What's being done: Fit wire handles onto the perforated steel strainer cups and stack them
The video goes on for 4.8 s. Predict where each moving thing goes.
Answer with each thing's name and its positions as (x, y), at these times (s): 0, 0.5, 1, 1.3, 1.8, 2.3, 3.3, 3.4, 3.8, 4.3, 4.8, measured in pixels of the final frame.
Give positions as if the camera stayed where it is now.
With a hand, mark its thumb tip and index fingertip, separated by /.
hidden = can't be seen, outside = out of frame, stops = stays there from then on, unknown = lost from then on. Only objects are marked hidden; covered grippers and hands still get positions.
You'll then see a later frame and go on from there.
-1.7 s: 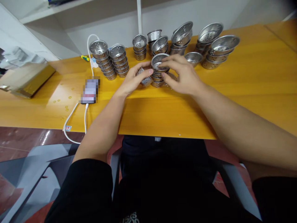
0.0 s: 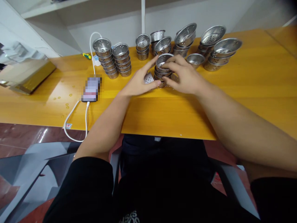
perforated steel strainer cup: (164, 63) (161, 63) (162, 64) (163, 63) (162, 63) (164, 63) (163, 61) (161, 61) (152, 57) stops
perforated steel strainer cup: (148, 79) (144, 75) (147, 78) (149, 78) (149, 78) (150, 79) (145, 72) (145, 69) (152, 69) (152, 74) (152, 77)
stack of steel strainer cups: (161, 77) (160, 78) (161, 78) (161, 77) (160, 77) (160, 78) (160, 76) (158, 75) (157, 75) (154, 73) (149, 71)
left hand: (161, 84)/(162, 54) (155, 79)/(156, 59) (159, 84)/(161, 59) (161, 85)/(162, 58) (160, 85)/(162, 57) (163, 85)/(161, 57) (156, 81)/(149, 51) (156, 81)/(148, 53) (161, 85)/(155, 53) (161, 85)/(156, 73) (160, 90)/(155, 76)
right hand: (160, 81)/(156, 69) (163, 70)/(156, 70) (162, 72)/(156, 70) (164, 70)/(157, 71) (161, 74)/(159, 73) (161, 74)/(161, 74) (160, 78)/(168, 50) (159, 77)/(167, 54) (160, 79)/(153, 67) (158, 91)/(156, 88) (157, 89)/(159, 86)

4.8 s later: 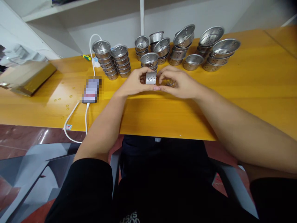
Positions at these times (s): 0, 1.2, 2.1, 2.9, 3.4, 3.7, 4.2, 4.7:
perforated steel strainer cup: (151, 78) (139, 52) (147, 56) (147, 56) (147, 58) (147, 57) (136, 47) (136, 47)
stack of steel strainer cups: (149, 69) (149, 69) (149, 69) (149, 69) (149, 69) (149, 69) (145, 73) (136, 63)
left hand: (159, 91)/(155, 77) (144, 59)/(133, 37) (148, 61)/(144, 42) (150, 62)/(146, 44) (149, 64)/(147, 45) (150, 64)/(146, 42) (168, 87)/(170, 78) (151, 77)/(149, 67)
right hand: (156, 90)/(159, 87) (159, 84)/(159, 63) (153, 86)/(154, 53) (153, 86)/(155, 51) (155, 81)/(153, 50) (153, 86)/(154, 52) (161, 76)/(167, 55) (164, 75)/(165, 58)

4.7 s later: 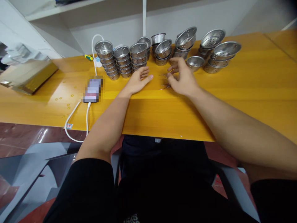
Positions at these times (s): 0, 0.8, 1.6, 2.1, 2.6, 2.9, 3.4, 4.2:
perforated steel strainer cup: (163, 48) (163, 48) (155, 71) (158, 70) (159, 72) (160, 72) (154, 65) (151, 64)
pile of wire handles: (166, 81) (166, 81) (166, 81) (166, 81) (166, 81) (166, 81) (166, 81) (174, 83)
left hand: (153, 78)/(150, 68) (151, 81)/(151, 75) (158, 85)/(153, 63) (163, 84)/(160, 62) (164, 84)/(164, 61) (164, 84)/(165, 62) (162, 71)/(155, 54) (159, 69)/(151, 50)
right hand: (166, 76)/(167, 59) (162, 63)/(164, 53) (156, 85)/(155, 81) (159, 85)/(158, 80) (162, 83)/(158, 74) (163, 82)/(159, 77) (171, 72)/(173, 70) (163, 86)/(159, 84)

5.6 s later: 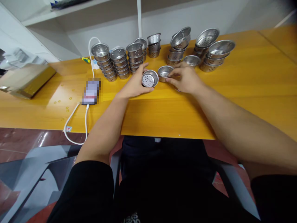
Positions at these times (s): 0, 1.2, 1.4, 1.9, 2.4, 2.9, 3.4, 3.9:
perforated steel strainer cup: (149, 79) (154, 72) (155, 73) (153, 72) (150, 69) (164, 66) (163, 70) (163, 70)
perforated steel strainer cup: (150, 88) (150, 88) (150, 88) (150, 88) (150, 88) (150, 83) (148, 76) (149, 73)
left hand: (154, 91)/(149, 63) (157, 83)/(158, 66) (157, 83)/(158, 67) (155, 82)/(155, 67) (153, 78)/(149, 59) (156, 92)/(150, 65) (153, 85)/(146, 68) (155, 83)/(147, 66)
right hand: (163, 78)/(164, 77) (160, 86)/(158, 84) (160, 87)/(156, 82) (161, 89)/(164, 86) (172, 86)/(182, 83) (163, 77)/(157, 72) (163, 76)/(158, 78) (160, 78)/(157, 79)

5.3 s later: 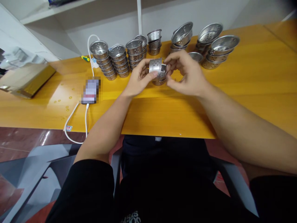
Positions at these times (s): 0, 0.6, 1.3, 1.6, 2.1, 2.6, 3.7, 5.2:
stack of steel strainer cups: (135, 61) (135, 61) (135, 61) (135, 61) (135, 61) (135, 61) (129, 60) (126, 55)
perforated steel strainer cup: (160, 82) (160, 82) (160, 82) (160, 82) (160, 82) (160, 81) (160, 80) (124, 82)
perforated steel strainer cup: (161, 76) (161, 76) (161, 76) (161, 76) (161, 76) (161, 76) (160, 74) (123, 79)
perforated steel strainer cup: (156, 68) (154, 71) (153, 65) (159, 65) (160, 67) (163, 67) (164, 66) (118, 71)
left hand: (156, 74)/(157, 63) (154, 72)/(155, 66) (155, 74)/(148, 54) (161, 75)/(155, 56) (160, 76)/(158, 58) (159, 75)/(161, 59) (147, 75)/(139, 66) (160, 90)/(158, 92)
right hand: (162, 76)/(156, 61) (156, 83)/(152, 76) (178, 86)/(179, 83) (168, 75)/(165, 61) (160, 78)/(157, 74) (158, 81)/(158, 75) (159, 78)/(158, 64) (144, 59)/(143, 46)

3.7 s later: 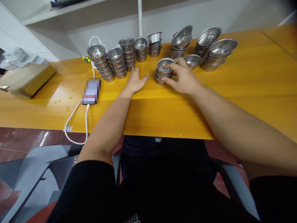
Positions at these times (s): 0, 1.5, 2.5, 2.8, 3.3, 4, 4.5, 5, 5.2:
perforated steel strainer cup: (161, 81) (125, 83) (125, 83) (125, 83) (125, 83) (125, 83) (125, 83) (138, 81) (139, 80)
perforated steel strainer cup: (161, 76) (124, 80) (124, 80) (124, 80) (124, 80) (124, 80) (124, 80) (139, 76) (140, 76)
perforated steel strainer cup: (165, 68) (120, 72) (120, 72) (120, 72) (120, 72) (120, 72) (120, 72) hidden hidden
perforated steel strainer cup: (141, 45) (141, 46) (158, 72) (159, 72) (158, 70) (141, 56) (124, 57) (134, 62) (135, 63)
short stack of steel strainer cups: (141, 56) (139, 57) (150, 76) (159, 78) stops
left hand: (148, 77)/(139, 67) (160, 92)/(158, 93) (161, 82)/(157, 62) (162, 82)/(160, 63) (159, 78)/(161, 59) (148, 67)/(136, 44) (130, 60)/(121, 51) (138, 72)/(129, 58) (140, 73)/(130, 56)
right hand: (160, 80)/(158, 66) (145, 61)/(144, 48) (162, 78)/(164, 78) (160, 80)/(160, 80) (161, 73)/(168, 74) (167, 69)/(174, 70) (169, 84)/(175, 83) stops

